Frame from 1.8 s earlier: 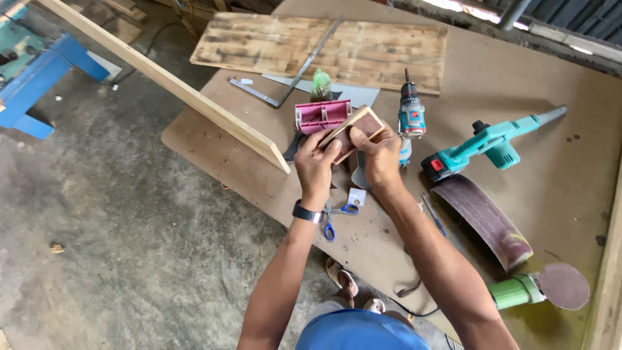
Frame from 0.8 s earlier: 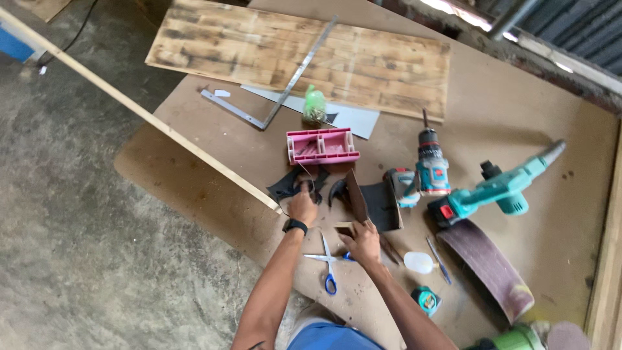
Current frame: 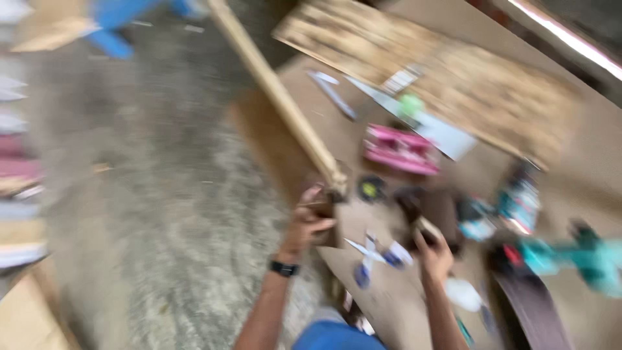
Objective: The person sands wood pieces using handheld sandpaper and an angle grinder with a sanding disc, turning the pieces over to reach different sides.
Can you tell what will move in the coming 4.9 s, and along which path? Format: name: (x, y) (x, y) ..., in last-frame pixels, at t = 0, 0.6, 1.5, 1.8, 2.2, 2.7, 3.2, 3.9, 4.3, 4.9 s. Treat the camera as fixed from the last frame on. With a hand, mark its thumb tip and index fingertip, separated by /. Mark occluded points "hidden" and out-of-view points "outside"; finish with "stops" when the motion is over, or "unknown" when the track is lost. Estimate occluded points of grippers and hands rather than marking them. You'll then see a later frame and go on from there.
small wooden sanding block: (428, 233) (448, 287) (433, 289) (434, 285) (434, 277) (431, 253) (428, 229) (457, 238) (488, 282) (457, 275)
bunch of black sandpaper scraps: (326, 199) (351, 220) (356, 185) (353, 184) (274, 234) (201, 156) hidden hidden hidden hidden
curled brown sandpaper sheet: (435, 214) (435, 214) (435, 214) (435, 214) (435, 214) (435, 214) (435, 214) (418, 190) (374, 193) (380, 213)
left hand: (333, 221)/(323, 189) (384, 239)/(383, 231) (374, 189)/(376, 176) (379, 196)/(378, 186) (283, 234)/(271, 228) (198, 151)/(187, 149) (214, 130)/(214, 131) (413, 171)/(405, 164) (363, 188)/(349, 186) (459, 281)/(448, 276)
right hand: (418, 233)/(425, 228) (446, 284)/(451, 283) (427, 287)/(432, 285) (430, 284)/(436, 279) (433, 275)/(440, 274) unknown

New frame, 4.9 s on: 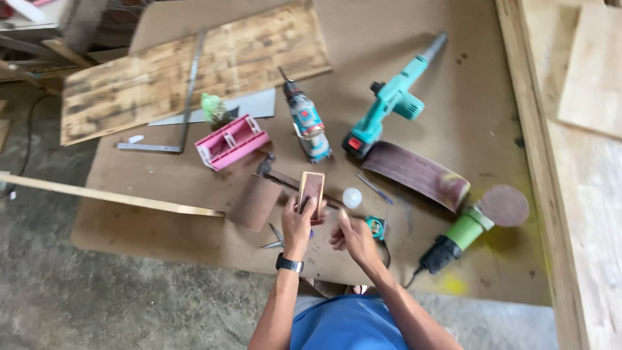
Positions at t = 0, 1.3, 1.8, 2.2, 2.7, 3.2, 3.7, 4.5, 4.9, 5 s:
small wooden sanding block: (311, 193) (335, 235) (335, 235) (335, 235) (335, 235) (335, 235) (331, 236) (336, 236) (328, 236) (329, 238)
green angle grinder with sanding disc: (466, 231) (453, 279) outside outside outside (406, 330) (378, 310) (372, 295) (369, 294) (367, 292)
left hand: (314, 196)/(309, 199) (424, 329)/(414, 299) outside outside outside (318, 261)/(325, 217) (316, 253)/(339, 222) (325, 247)/(326, 227) (323, 255)/(320, 229) (320, 252)/(320, 232)
right hand: (342, 211)/(334, 236) (446, 268)/(447, 271) outside/(433, 347) outside (439, 343)/(438, 341) (408, 320)/(403, 302) (375, 293)/(368, 281) (363, 279)/(358, 274) stops

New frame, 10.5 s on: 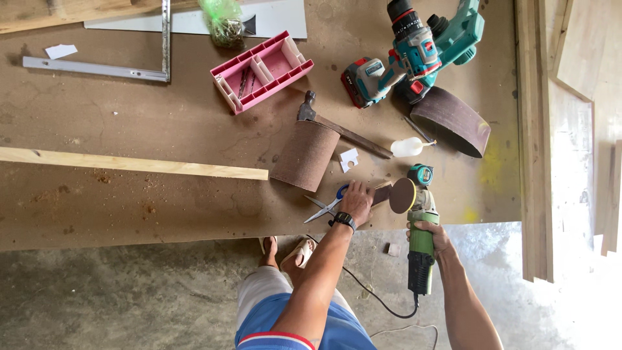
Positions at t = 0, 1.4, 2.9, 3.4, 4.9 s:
small wooden sanding block: (379, 194) (375, 197) (378, 196) (380, 195) (376, 182)
green angle grinder with sanding disc: (422, 234) (421, 254) (417, 240) (420, 240) (456, 315)
left hand: (369, 212)/(369, 192) (367, 214)/(364, 199) (364, 210)/(366, 196) (367, 209)/(367, 194) outside/(418, 328)
right hand: (414, 224)/(410, 218) (422, 243)/(413, 237) (411, 228)/(403, 224) (416, 228)/(407, 224) (457, 282)/(458, 277)

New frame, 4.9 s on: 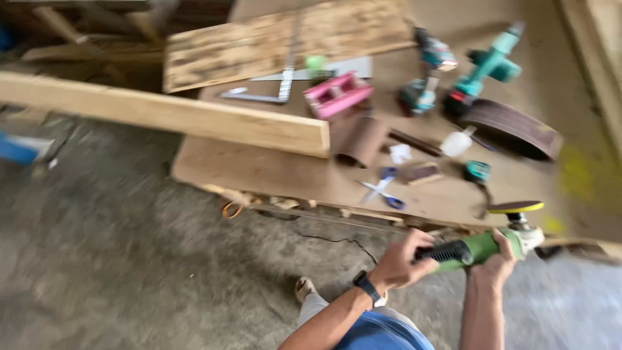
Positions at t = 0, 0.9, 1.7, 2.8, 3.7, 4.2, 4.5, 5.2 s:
green angle grinder with sanding disc: (481, 247) (168, 157) (103, 111) (114, 114) (218, 134) (282, 149) (306, 152) (193, 124)
left hand: (434, 264)/(432, 242) (192, 194)/(191, 176) (134, 134)/(140, 132) (140, 148)/(157, 140) (246, 189)/(258, 175) (302, 208)/(313, 192) (322, 214)/(333, 197) (115, 88)/(115, 83)
right hand: (491, 231)/(496, 231) (150, 158)/(171, 119) (82, 106)/(90, 78) (93, 111)/(102, 83) (191, 121)/(209, 98) (256, 135)/(279, 111) (281, 139)/(306, 117) (182, 124)/(197, 93)

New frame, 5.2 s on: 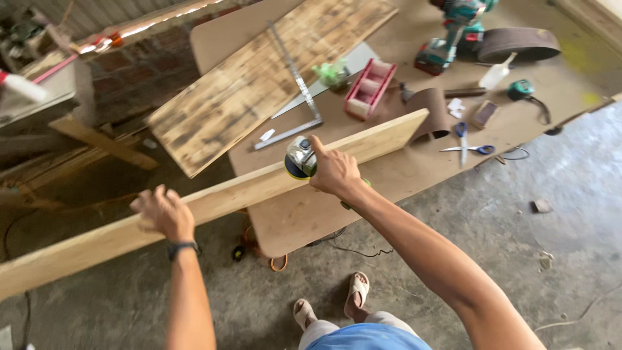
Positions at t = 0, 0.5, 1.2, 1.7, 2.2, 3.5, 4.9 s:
green angle grinder with sanding disc: (326, 173) (349, 167) (473, 156) (272, 198) outside outside outside
left hand: (168, 192)/(160, 187) (171, 192)/(173, 193) (184, 194)/(170, 182) (196, 290)/(205, 273) (74, 316)/(74, 303) outside outside/(7, 332)
right hand: (314, 180)/(310, 140) (336, 169)/(337, 134) (419, 118)/(436, 114) (248, 192)/(257, 172) outside outside outside

